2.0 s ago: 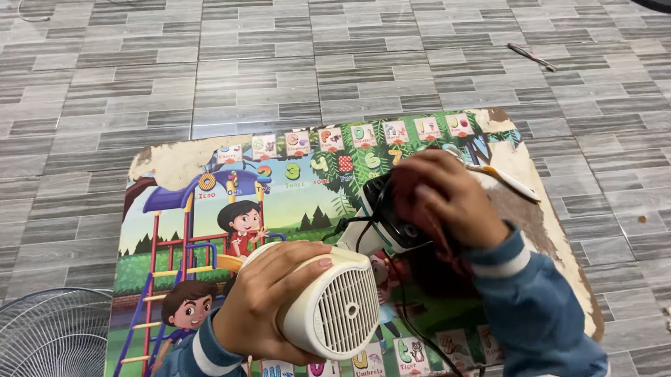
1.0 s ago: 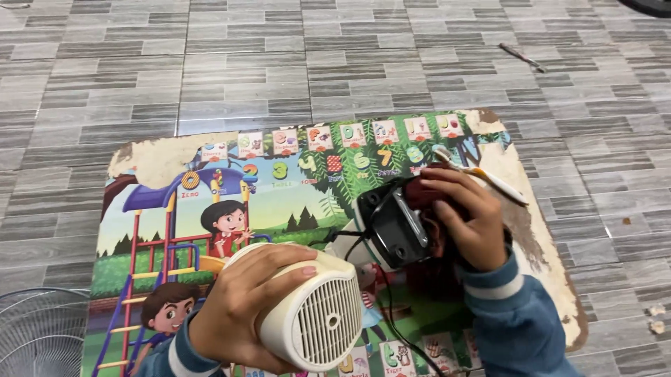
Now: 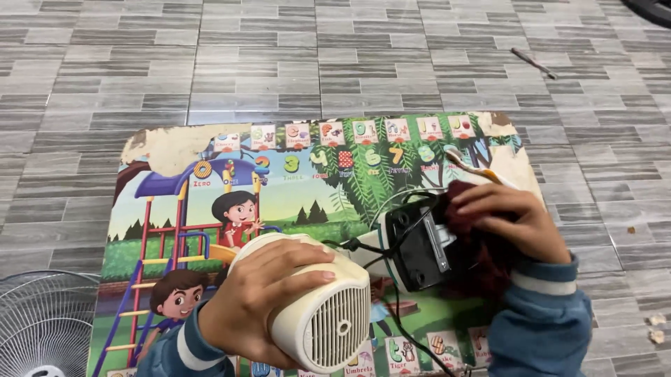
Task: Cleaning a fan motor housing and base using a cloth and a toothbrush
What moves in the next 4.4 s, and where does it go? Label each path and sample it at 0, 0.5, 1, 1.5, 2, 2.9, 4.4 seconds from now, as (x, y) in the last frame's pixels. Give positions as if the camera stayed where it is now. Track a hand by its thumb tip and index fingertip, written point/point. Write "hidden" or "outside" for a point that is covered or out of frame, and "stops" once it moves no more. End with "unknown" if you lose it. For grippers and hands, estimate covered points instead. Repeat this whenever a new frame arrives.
white fan motor housing with black base: (354, 267) (361, 261) (362, 261) (364, 263) (362, 259) (359, 226) (355, 222)
dark red cloth: (477, 236) (484, 230) (484, 225) (495, 237) (456, 230) (421, 254) (365, 270)
left hand: (309, 360)/(332, 280) (311, 356)/(336, 278) (315, 355)/(336, 275) (314, 358)/(337, 279) (314, 356)/(338, 275) (306, 316)/(337, 218) (283, 305)/(324, 219)
right hand: (479, 226)/(464, 219) (484, 219)/(469, 212) (485, 215)/(470, 207) (495, 234)/(479, 219) (448, 235)/(433, 217) (419, 316)/(398, 303) (297, 319)/(280, 315)

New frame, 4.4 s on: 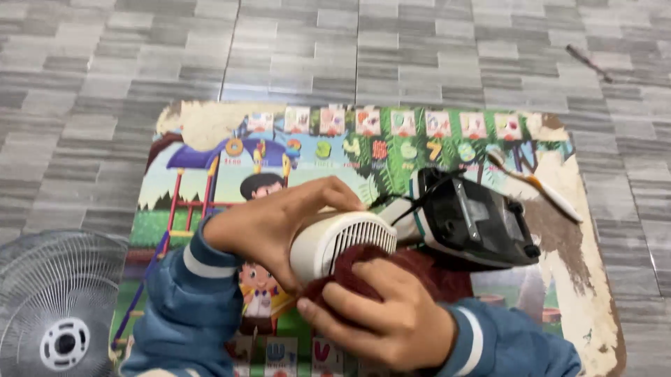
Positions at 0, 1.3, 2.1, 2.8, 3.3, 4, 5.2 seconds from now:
white fan motor housing with black base: (386, 222) (390, 224) (398, 215) (405, 212) (404, 215) (409, 220) (389, 207)
dark red cloth: (393, 272) (456, 283) (465, 259) (471, 257) (471, 251) (463, 270) (463, 270)
white and orange toothbrush: (536, 183) (536, 183) (536, 183) (536, 183) (536, 183) (536, 183) (436, 243)
left hand: (304, 294)/(355, 215) (321, 310)/(371, 212) (345, 307)/(393, 211) (343, 304)/(390, 208) (331, 307)/(397, 223) (328, 305)/(390, 201) (333, 298)/(379, 201)
right hand: (320, 312)/(305, 306) (439, 337)/(407, 318) (430, 331)/(399, 265) (447, 316)/(389, 293) (439, 313)/(386, 272) (508, 311)/(507, 260) (407, 263)/(375, 230)

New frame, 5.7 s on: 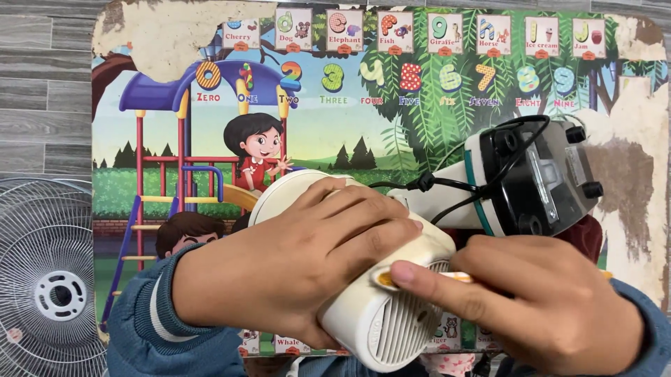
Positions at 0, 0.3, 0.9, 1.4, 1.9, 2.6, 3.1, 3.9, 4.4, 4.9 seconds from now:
white and orange toothbrush: (484, 276) (481, 278) (565, 239) (643, 267) (531, 237) (494, 247) (507, 230) (487, 288) (492, 276) (490, 281)
left hand: (342, 345)/(411, 228) (340, 345)/(414, 233) (336, 343)/(414, 225) (321, 345)/(411, 238) (326, 338)/(408, 242) (323, 342)/(405, 236) (317, 337)/(393, 221) (323, 339)/(400, 232) (322, 337)/(397, 230) (318, 337)/(395, 222)
right hand: (451, 315)/(400, 268) (448, 319)/(393, 277) (531, 286)/(513, 235) (571, 228)/(605, 233) (517, 278)/(506, 240) (479, 285)/(445, 252) (484, 259)/(441, 214) (461, 312)/(422, 292) (469, 295)/(424, 273) (456, 310)/(425, 279)

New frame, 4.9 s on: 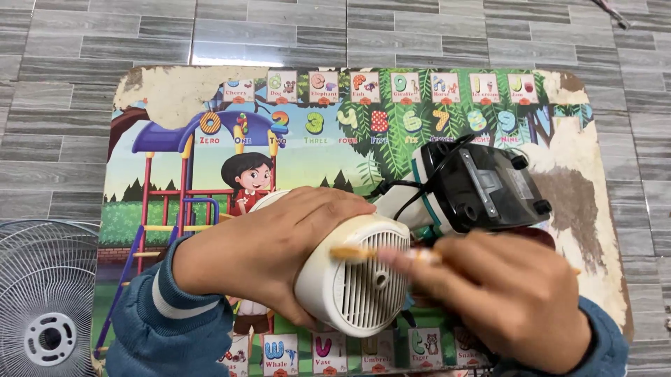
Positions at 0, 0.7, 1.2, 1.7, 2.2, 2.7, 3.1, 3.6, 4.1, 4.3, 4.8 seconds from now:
white and orange toothbrush: (449, 260) (462, 249) (456, 251) (466, 268) (451, 257) (448, 259) (450, 263) (466, 271) (472, 279) (453, 264) (475, 274)
right hand: (420, 278)/(390, 249) (450, 269)/(404, 227) (436, 271)/(395, 233) (436, 280)/(400, 234) (419, 272)/(391, 224) (420, 275)/(385, 221) (418, 272)/(393, 223) (435, 270)/(404, 222) (436, 279)/(409, 230) (420, 271)/(394, 219) (436, 280)/(406, 225)

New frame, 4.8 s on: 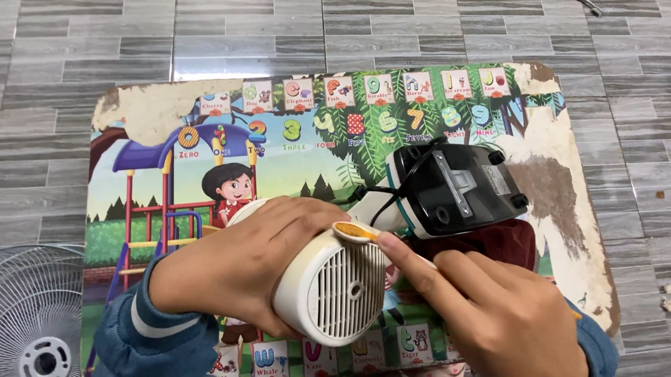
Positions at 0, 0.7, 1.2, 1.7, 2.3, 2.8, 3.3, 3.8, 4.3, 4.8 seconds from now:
white and orange toothbrush: (451, 272) (439, 272) (441, 274) (421, 258) (431, 259) (437, 266) (450, 270) (437, 271) (454, 275) (423, 272)
right hand: (416, 281)/(381, 227) (408, 275)/(376, 227) (413, 284)/(381, 237) (398, 277)/(359, 218) (416, 266)/(375, 212) (413, 280)/(378, 228) (415, 283)/(386, 229) (412, 278)/(379, 227) (422, 293)/(393, 237) (398, 287)/(364, 234)

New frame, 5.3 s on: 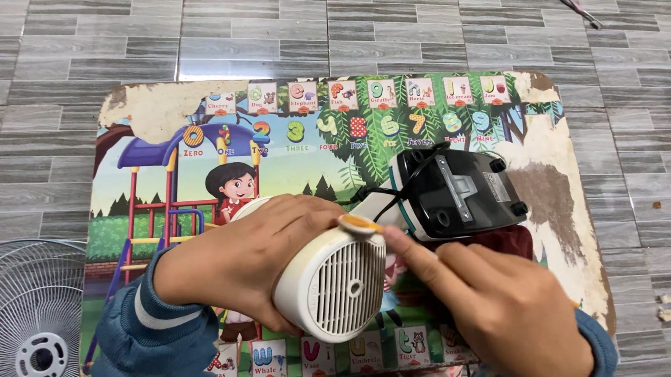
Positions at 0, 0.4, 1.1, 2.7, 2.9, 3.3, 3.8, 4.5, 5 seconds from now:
dark red cloth: (484, 241) (484, 241) (484, 241) (531, 323) (339, 258) (386, 258) (348, 249) (389, 284) (381, 256)
white and orange toothbrush: (451, 262) (472, 262) (565, 149) (540, 158) stops
left hand: (293, 331)/(338, 217) (285, 333)/(342, 224) (288, 323)/(350, 220) (290, 320)/(350, 219) (290, 321)/(339, 210) (284, 336)/(346, 249) (294, 318)/(339, 212) (290, 324)/(343, 219) (279, 323)/(344, 221)
right hand: (415, 283)/(386, 222) (450, 285)/(411, 229) (559, 158)/(551, 144) (580, 339)/(616, 299) (344, 239)/(342, 205) (272, 332)/(269, 302) (351, 219)/(356, 204) (401, 309)/(377, 288) (286, 311)/(279, 290)

